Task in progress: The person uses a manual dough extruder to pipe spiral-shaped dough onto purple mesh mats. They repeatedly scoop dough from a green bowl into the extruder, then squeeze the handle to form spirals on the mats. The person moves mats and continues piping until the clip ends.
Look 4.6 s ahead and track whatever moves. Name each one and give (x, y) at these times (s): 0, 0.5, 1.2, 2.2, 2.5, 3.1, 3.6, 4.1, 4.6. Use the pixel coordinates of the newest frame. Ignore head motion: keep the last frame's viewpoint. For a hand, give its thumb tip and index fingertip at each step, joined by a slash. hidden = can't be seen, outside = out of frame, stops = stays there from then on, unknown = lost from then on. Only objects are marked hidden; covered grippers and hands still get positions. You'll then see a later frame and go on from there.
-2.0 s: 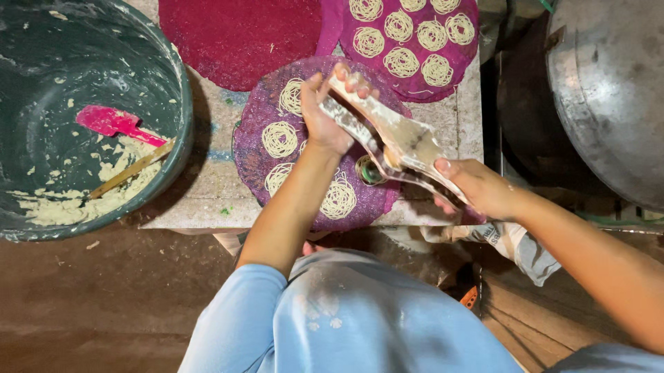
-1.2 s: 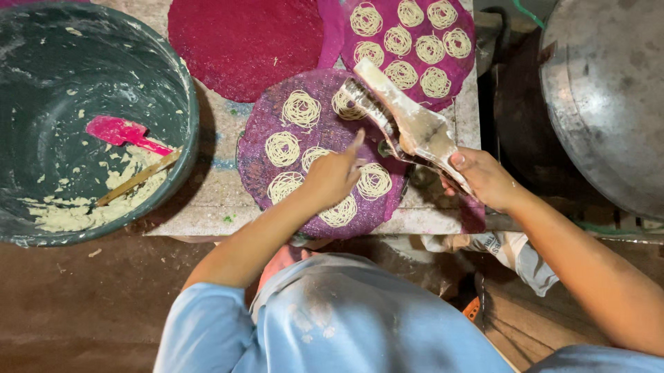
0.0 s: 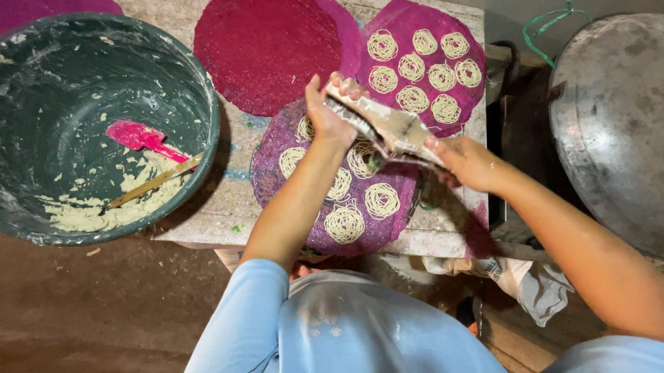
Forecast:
wooden dough extruder: (392, 135) (389, 120) (422, 134) (425, 118) (436, 108) (492, 207) (488, 203) (474, 187) (256, 269)
dark red round mesh mat: (267, 52) (267, 52) (267, 52) (267, 52) (267, 52) (268, 39) (299, 49) (342, 158) (309, 160)
left hand: (314, 71)/(333, 85) (341, 102)/(361, 120) (350, 66)/(368, 88) (366, 83)/(397, 98) (380, 102)/(395, 116) (265, 79)/(265, 75) (303, 58)/(298, 63) (349, 221)/(352, 196) (269, 281)/(282, 260)
right hand: (428, 142)/(430, 168) (425, 133)/(424, 154) (457, 147)/(451, 162) (462, 135)/(459, 150) (468, 131)/(463, 142) (507, 242)/(482, 234) (501, 233)/(475, 220) (491, 220)/(465, 209) (305, 276)/(299, 219)

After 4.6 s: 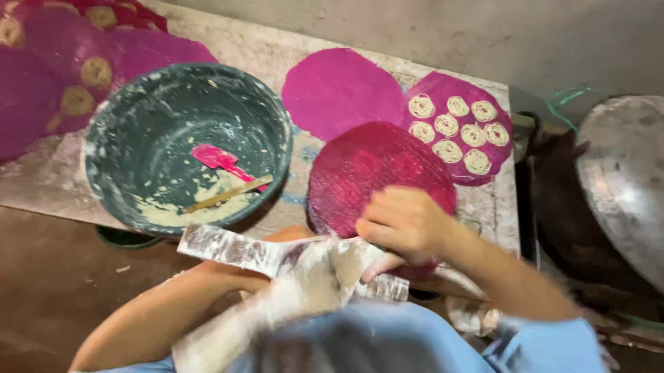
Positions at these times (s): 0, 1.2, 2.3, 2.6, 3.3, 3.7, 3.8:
wooden dough extruder: (316, 275) (134, 175) (98, 145) (118, 151) (139, 185) (147, 180) (130, 170)
dark red round mesh mat: (380, 181) (384, 193) (394, 204) stops
left hand: (328, 286)/(339, 270) (151, 210)/(162, 198) (132, 174)/(122, 164) (144, 171)/(137, 164) (172, 193)/(162, 184) (175, 192)/(172, 182) (158, 181)/(149, 171)
right hand: (367, 280)/(367, 229) (366, 268)/(373, 256) (305, 222)/(300, 201) (259, 188)/(258, 182) (256, 231)/(253, 222) (218, 238)/(217, 224) (206, 223)/(207, 218)

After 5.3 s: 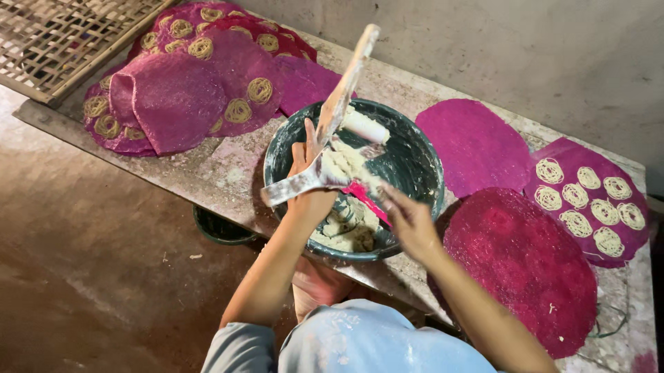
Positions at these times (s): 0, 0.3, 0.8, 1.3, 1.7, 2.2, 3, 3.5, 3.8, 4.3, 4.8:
wooden dough extruder: (330, 155) (329, 168) (323, 185) (311, 172) (310, 157) (303, 146) (549, 302) (573, 327) (574, 314) (561, 307) (563, 299)
flat wooden stick: (371, 186) (393, 192) (378, 191) (381, 186) (361, 183) (364, 201) (370, 230) stops
left hand: (336, 172)/(317, 127) (341, 177)/(312, 130) (340, 204)/(335, 169) (329, 188)/(317, 151) (324, 169)/(299, 126) (324, 180)/(325, 165) (520, 318)/(531, 283) (496, 254)/(529, 221) (499, 250)/(523, 227) (486, 237)/(499, 224) (489, 228)/(506, 220)
right hand: (387, 205)/(383, 187) (407, 203)/(398, 189) (431, 206)/(415, 198) (403, 206)/(393, 188) (379, 207)/(371, 189) (391, 216)/(383, 187) (623, 357)/(638, 294) (638, 362)/(567, 369) (640, 344)/(578, 355) (615, 340)/(575, 363) (613, 337)/(585, 360)

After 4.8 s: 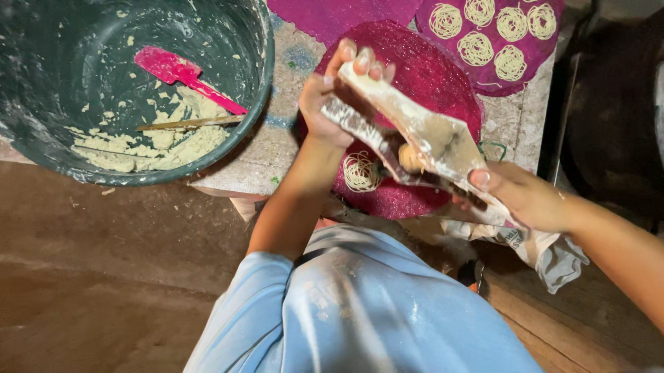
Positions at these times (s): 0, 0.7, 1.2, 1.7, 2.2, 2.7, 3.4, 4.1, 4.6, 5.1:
wooden dough extruder: (425, 148) (423, 128) (470, 128) (490, 132) (503, 144) (495, 134) (403, 142) (380, 113) (383, 104) (408, 97)
left hand: (326, 80)/(345, 61) (340, 171)/(346, 130) (348, 153)/(356, 141) (350, 163)/(370, 148) (335, 153)/(348, 147) (296, 154)/(301, 146) (288, 65)/(337, 33) (264, 27)/(293, 34) (302, 46)/(337, 55) (316, 119)/(324, 86)
right hand: (476, 175)/(457, 200) (483, 156)/(441, 168) (546, 170)/(468, 158) (565, 180)/(472, 165) (573, 200)/(480, 175) (559, 180)/(475, 169) (457, 149)/(430, 182) (429, 130)/(424, 161) (432, 122)/(422, 138) (456, 121)/(427, 141)

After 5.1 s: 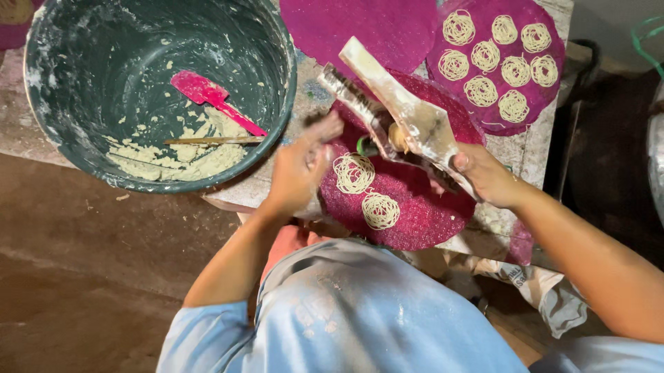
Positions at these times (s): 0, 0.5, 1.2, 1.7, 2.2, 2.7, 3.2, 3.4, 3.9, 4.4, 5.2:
wooden dough extruder: (413, 133) (388, 104) (400, 89) (390, 79) (429, 93) (433, 77) (439, 64) (441, 62) (453, 76) (413, 132) (437, 107)
left hand: (327, 148)/(337, 118) (293, 35)/(313, 45) (304, 27)/(323, 37) (332, 76)/(346, 81) (333, 6)/(363, 24) (352, 12)/(368, 28) outside/(377, 10) (370, 13)/(407, 22) (376, 60)/(386, 53) (335, 62)/(357, 83) (363, 44)/(394, 59)
right hand: (457, 158)/(430, 174) (432, 117)/(427, 144) (439, 103)/(446, 125) (428, 94)/(423, 110) (468, 99)/(459, 137) (464, 86)/(464, 109) (473, 76)/(477, 90) (476, 73)/(472, 77) (483, 97)/(472, 100) (450, 141)/(445, 151) (475, 124)/(473, 146)

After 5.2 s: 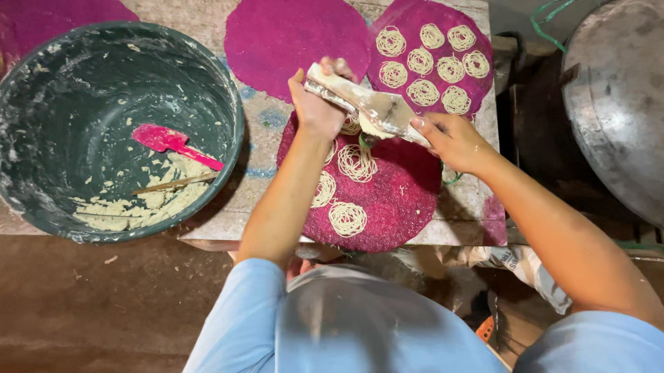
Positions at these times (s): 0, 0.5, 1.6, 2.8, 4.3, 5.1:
wooden dough extruder: (380, 114) (387, 103) (30, 234) (82, 192) (81, 150) (105, 132)
flat wooden stick: (174, 183) (174, 183) (174, 183) hidden (84, 165) (132, 141)
left hand: (303, 71)/(331, 80) (340, 139)/(332, 115) outside/(19, 221) (97, 181)/(51, 159) (109, 157)/(81, 127) (110, 141)/(48, 89)
right hand: (415, 123)/(422, 143) (417, 115)/(423, 133) (203, 205)/(199, 177) (250, 175)/(252, 174) (133, 171)/(110, 160) (152, 148)/(153, 139)

